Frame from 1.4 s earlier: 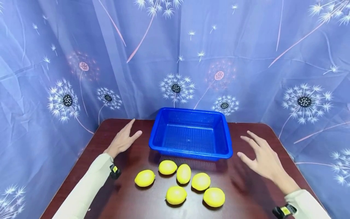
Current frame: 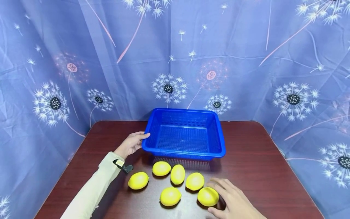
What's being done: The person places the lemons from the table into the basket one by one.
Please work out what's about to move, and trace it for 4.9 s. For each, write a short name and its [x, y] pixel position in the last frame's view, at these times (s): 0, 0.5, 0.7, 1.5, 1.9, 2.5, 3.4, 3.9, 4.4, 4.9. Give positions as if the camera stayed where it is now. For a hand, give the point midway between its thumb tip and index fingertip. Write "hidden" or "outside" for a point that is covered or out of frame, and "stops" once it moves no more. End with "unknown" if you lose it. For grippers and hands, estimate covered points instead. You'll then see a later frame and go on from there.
yellow lemon: [208, 196] [207, 196] [207, 196] [219, 155] [211, 135] [202, 120] [197, 126] [197, 129] stops
right hand: [208, 197] [207, 198] [208, 198] [221, 156] [213, 135] [204, 120] [200, 126] [199, 129] [197, 125] [199, 127]

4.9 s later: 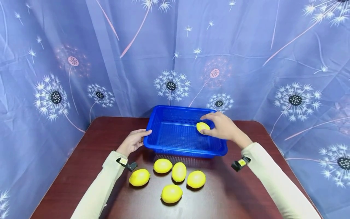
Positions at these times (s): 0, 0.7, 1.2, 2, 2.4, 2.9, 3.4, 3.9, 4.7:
yellow lemon: [196, 179] [196, 179] [196, 179] [197, 181] [200, 180] [204, 169] [205, 152] [200, 132] [191, 121]
right hand: [202, 126] [199, 170] [195, 178] [196, 182] [200, 181] [204, 171] [205, 152] [200, 132] [191, 121]

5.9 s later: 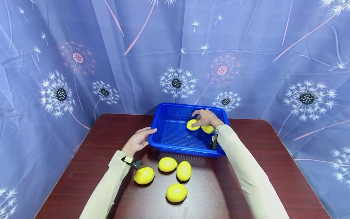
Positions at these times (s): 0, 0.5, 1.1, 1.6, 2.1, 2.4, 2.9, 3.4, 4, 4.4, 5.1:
yellow lemon: [177, 193] [177, 193] [177, 193] [177, 193] [177, 193] [177, 193] [177, 194] [181, 186] [188, 152] [188, 132] [183, 118]
right hand: [193, 121] [198, 119] [196, 143] [186, 173] [177, 194] [177, 195] [177, 195] [181, 188] [189, 153] [188, 133] [183, 118]

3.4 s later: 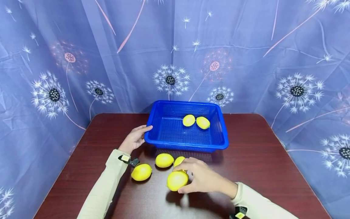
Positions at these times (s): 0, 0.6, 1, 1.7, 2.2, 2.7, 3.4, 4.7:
yellow lemon: [177, 181] [183, 147] [182, 127] [177, 114] [175, 114] [173, 118] stops
right hand: [177, 182] [184, 148] [183, 128] [178, 115] [176, 115] [174, 118] [173, 112] [186, 162]

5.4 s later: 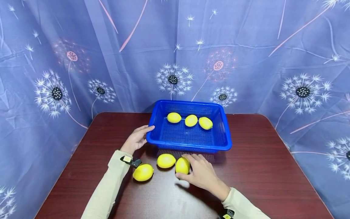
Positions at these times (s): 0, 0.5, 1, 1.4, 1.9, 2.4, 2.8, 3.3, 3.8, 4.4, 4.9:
yellow lemon: [183, 167] [182, 166] [184, 168] [184, 171] [188, 158] [183, 138] [181, 127] [178, 120] [173, 121] [167, 127] [168, 125]
right hand: [181, 166] [182, 166] [183, 168] [183, 171] [187, 158] [183, 139] [182, 127] [178, 119] [173, 122] [170, 123] [171, 117]

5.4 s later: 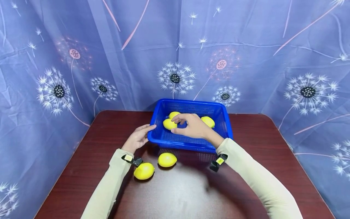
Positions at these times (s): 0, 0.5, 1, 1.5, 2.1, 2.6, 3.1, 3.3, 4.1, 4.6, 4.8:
yellow lemon: [167, 160] [167, 160] [167, 160] [167, 160] [166, 161] [167, 163] [168, 165] [168, 165] [177, 145] [186, 132] [189, 128]
right hand: [174, 126] [173, 150] [168, 162] [165, 161] [166, 161] [166, 163] [166, 166] [167, 165] [176, 146] [186, 133] [188, 128]

